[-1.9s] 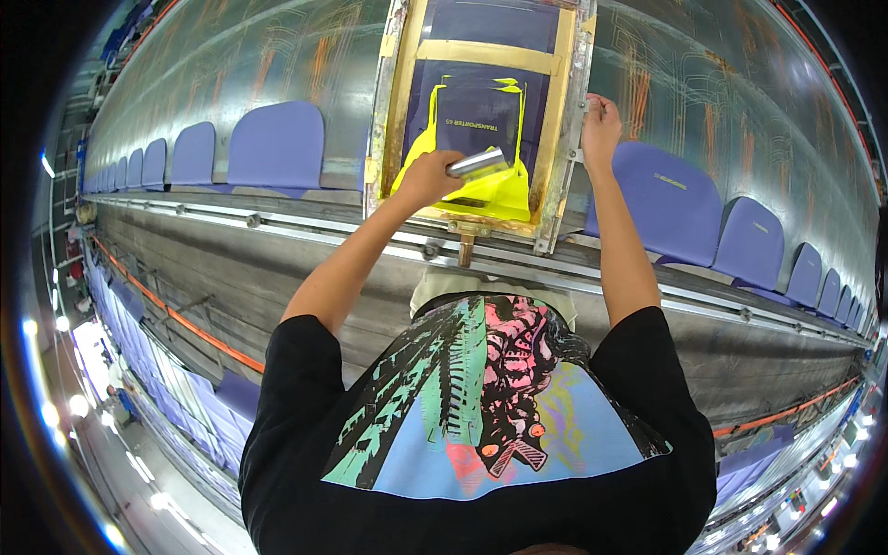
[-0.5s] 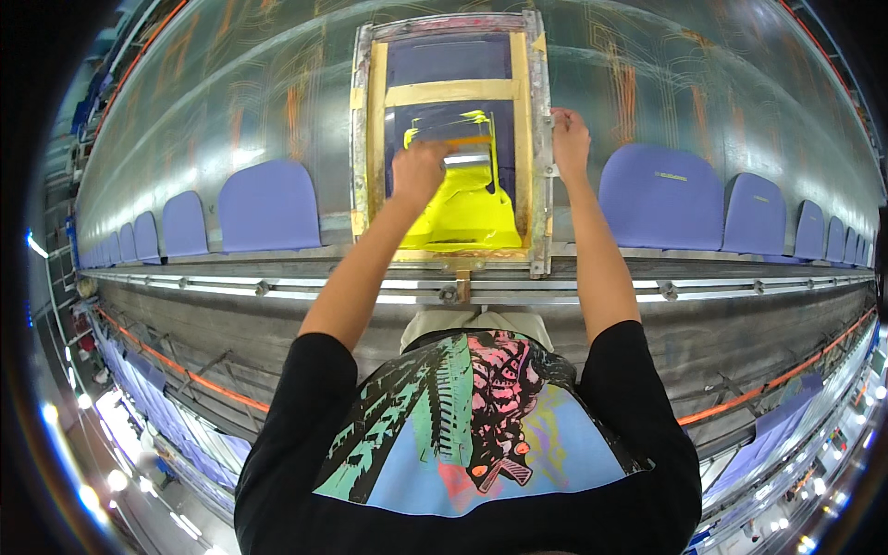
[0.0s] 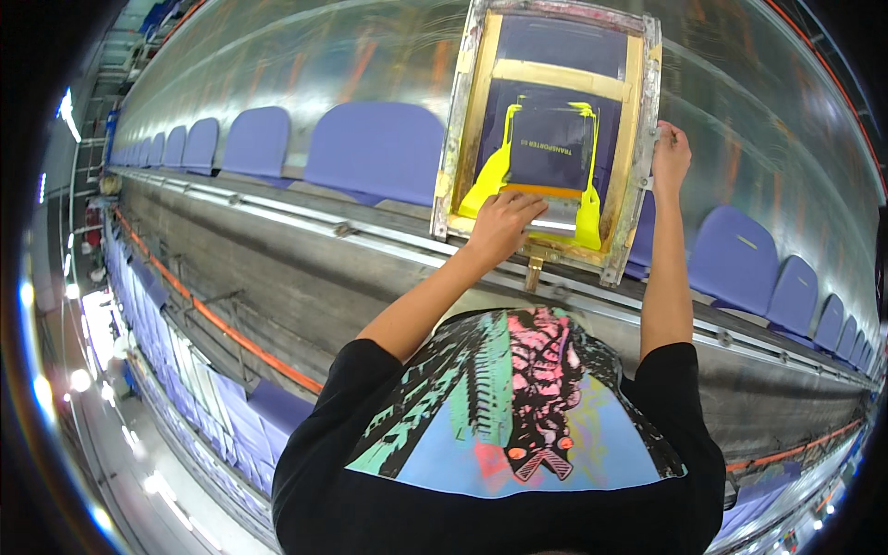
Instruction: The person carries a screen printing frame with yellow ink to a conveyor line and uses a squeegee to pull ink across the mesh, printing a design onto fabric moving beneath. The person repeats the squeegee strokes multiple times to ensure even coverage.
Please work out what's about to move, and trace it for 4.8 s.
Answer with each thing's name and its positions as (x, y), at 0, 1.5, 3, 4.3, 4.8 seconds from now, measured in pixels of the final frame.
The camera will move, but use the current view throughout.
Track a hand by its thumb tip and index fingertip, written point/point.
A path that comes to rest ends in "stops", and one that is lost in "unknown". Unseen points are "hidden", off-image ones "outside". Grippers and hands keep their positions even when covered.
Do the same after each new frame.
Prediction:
screen printing frame: (549, 136) (548, 85) (499, 97) (530, 104) (471, 131)
metal squeegee with orange blade: (541, 208) (548, 99) (486, 170) (524, 156) (449, 207)
left hand: (519, 223)/(540, 201) (525, 107)/(543, 98) (474, 176)/(477, 163) (495, 160)/(515, 154) (432, 220)/(447, 200)
right hand: (661, 123)/(655, 122) (656, 89)/(652, 91) (611, 88)/(607, 89) (632, 95)/(628, 96) (588, 117)/(586, 115)

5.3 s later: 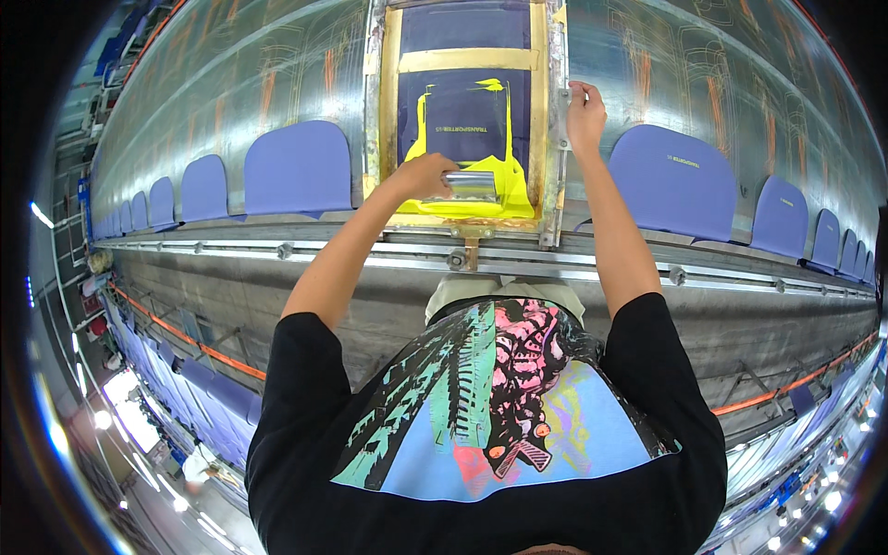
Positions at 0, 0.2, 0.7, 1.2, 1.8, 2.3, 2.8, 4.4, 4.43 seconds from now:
screen printing frame: (465, 108) (466, 101) (478, 98) (481, 89) (430, 125) (425, 119) (437, 112) (254, 148) (266, 146)
metal squeegee with orange blade: (461, 187) (454, 172) (478, 138) (479, 93) (423, 207) (425, 202) (435, 118) (277, 241) (291, 243)
left hand: (447, 193)/(452, 178) (442, 173)/(450, 160) (462, 147)/(478, 137) (459, 103)/(475, 93) (408, 222)/(422, 203) (412, 217)/(419, 197) (413, 127)/(430, 116) (272, 260)/(267, 242) (281, 265)/(275, 248)
right hand: (577, 86)/(572, 86) (582, 78)/(577, 77) (590, 72)/(586, 73) (592, 67)/(586, 68) (550, 96)/(548, 96) (543, 92)/(541, 91) (550, 87)/(548, 88) (367, 81)/(370, 80) (379, 79)/(382, 78)

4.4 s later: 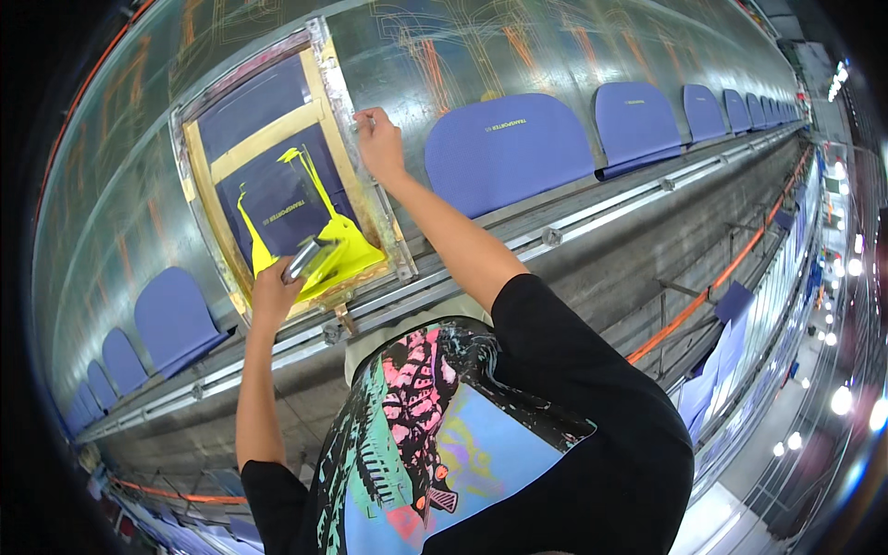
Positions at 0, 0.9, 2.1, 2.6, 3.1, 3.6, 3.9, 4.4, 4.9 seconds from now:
screen printing frame: (279, 180) (610, 152) (539, 154) (630, 117) (649, 101) (658, 87) (650, 94) (570, 123) (565, 132)
metal squeegee with orange blade: (307, 261) (616, 218) (559, 256) (583, 201) (569, 180) (581, 175) (573, 182) (604, 211) (548, 191)
left hand: (301, 280)/(293, 267) (598, 231)/(618, 218) (545, 279)/(563, 255) (567, 231)/(583, 199) (567, 183)/(566, 172) (580, 175)/(578, 166) (573, 182)/(567, 173) (589, 237)/(608, 210) (543, 207)/(534, 191)
right hand: (363, 118)/(363, 118) (681, 141)/(675, 139) (655, 124)/(645, 121) (655, 108)/(657, 103) (647, 102)/(652, 94) (656, 97)/(661, 91) (650, 99)/(649, 91) (636, 105)/(629, 101) (642, 111)/(635, 108)

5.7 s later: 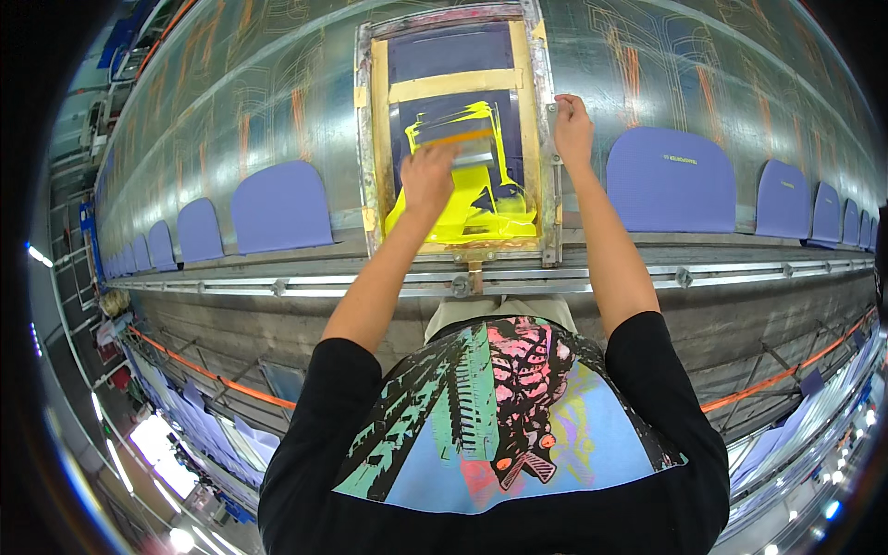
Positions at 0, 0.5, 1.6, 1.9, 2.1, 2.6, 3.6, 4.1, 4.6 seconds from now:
screen printing frame: (457, 133) (436, 149) (415, 161) (425, 170) (417, 179) (426, 172) (374, 163) (380, 168) (381, 170)
metal squeegee with orange blade: (458, 148) (435, 150) (426, 238) (417, 185) (415, 176) (420, 162) (373, 218) (371, 184) (373, 210)
left hand: (441, 166)/(457, 150) (418, 163)/(431, 148) (418, 248)/(419, 232) (404, 195)/(408, 183) (397, 183)/(408, 175) (399, 169)/(415, 162) (368, 234)/(362, 221) (359, 197)/(363, 186) (360, 215)/(370, 209)
right hand: (564, 104)/(560, 101) (541, 112)/(537, 110) (511, 128)/(508, 127) (520, 140)/(518, 138) (512, 145)/(509, 144) (519, 142)/(516, 141) (458, 127)/(457, 128) (459, 132)/(459, 132) (459, 135)/(460, 135)

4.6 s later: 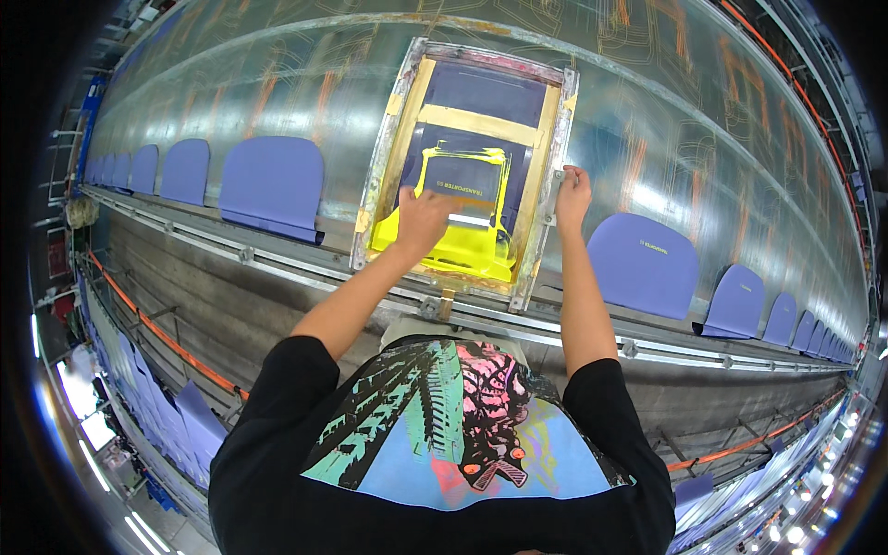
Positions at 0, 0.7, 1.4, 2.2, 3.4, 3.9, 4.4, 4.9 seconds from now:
screen printing frame: (469, 169) (497, 176) (434, 158) (449, 175) (404, 147) (412, 166) (412, 170) (430, 157)
metal squeegee with orange blade: (459, 211) (481, 255) (418, 238) (437, 212) (393, 217) (410, 153) (401, 181) (410, 220)
left hand: (441, 211)/(457, 208) (462, 258)/(478, 251) (405, 244)/(413, 230) (421, 210)/(435, 208) (381, 229)/(383, 212) (391, 161)/(401, 155) (384, 181)/(399, 179) (400, 222)/(412, 217)
right hand: (571, 171)/(567, 170) (602, 179)/(598, 177) (536, 158)/(532, 156) (550, 181)/(546, 181) (504, 146)/(501, 146) (509, 162)/(507, 162) (510, 166)/(507, 167) (532, 154)/(529, 154)

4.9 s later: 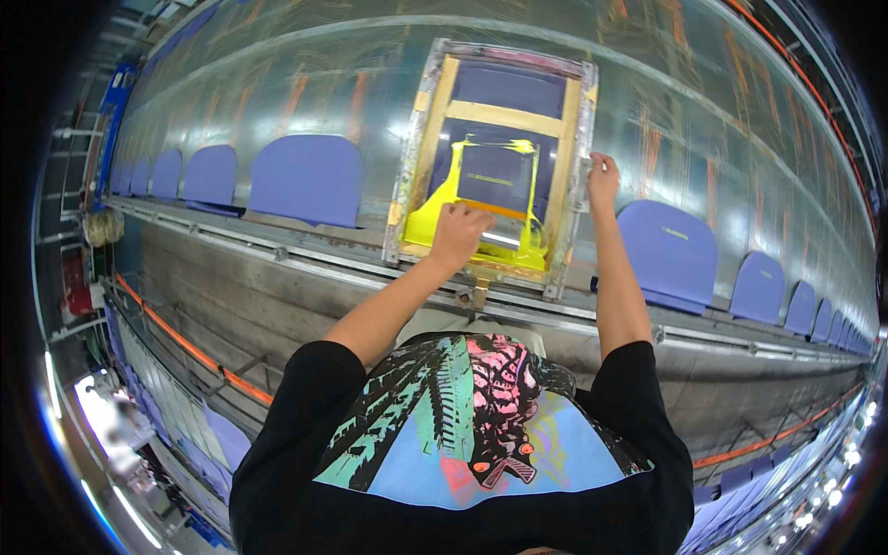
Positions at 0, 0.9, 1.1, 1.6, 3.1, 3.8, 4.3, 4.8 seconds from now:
screen printing frame: (497, 161) (447, 150) (457, 162) (449, 172) (419, 153) (428, 166) (445, 154) (395, 143)
metal squeegee with orange blade: (490, 225) (432, 223) (447, 153) (438, 207) (402, 222) (419, 187) (427, 212) (371, 203)
left hand: (479, 227)/(493, 221) (422, 225)/(430, 214) (431, 161)/(438, 149) (423, 211)/(439, 203) (392, 224)/(403, 213) (401, 190)/(417, 183) (414, 218)/(428, 212) (361, 220)/(367, 204)
right hand: (598, 159)/(593, 160) (549, 144)/(546, 143) (554, 155)/(551, 155) (550, 168)/(546, 169) (516, 146)/(514, 145) (525, 163)/(523, 164) (547, 148)/(545, 148) (491, 134)/(491, 135)

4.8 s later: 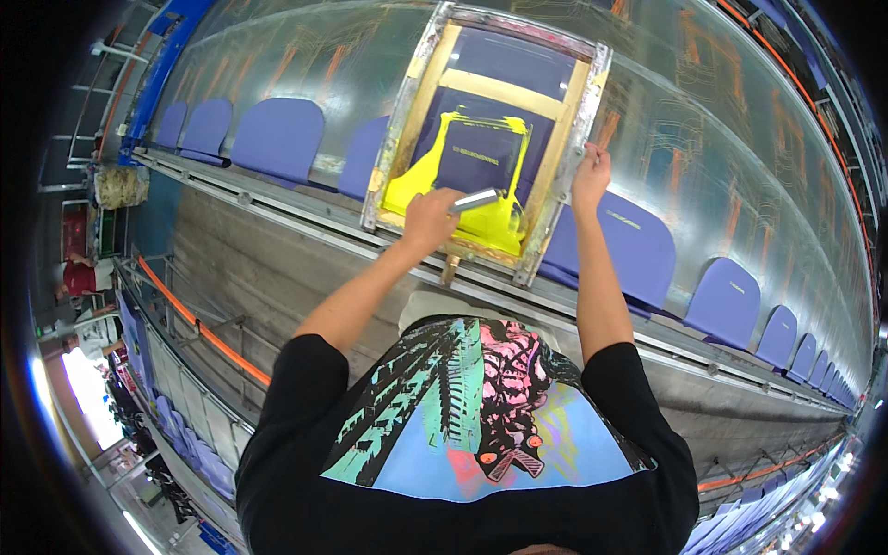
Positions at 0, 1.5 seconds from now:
left hand: (457, 219)/(466, 203) (458, 196)/(474, 191)

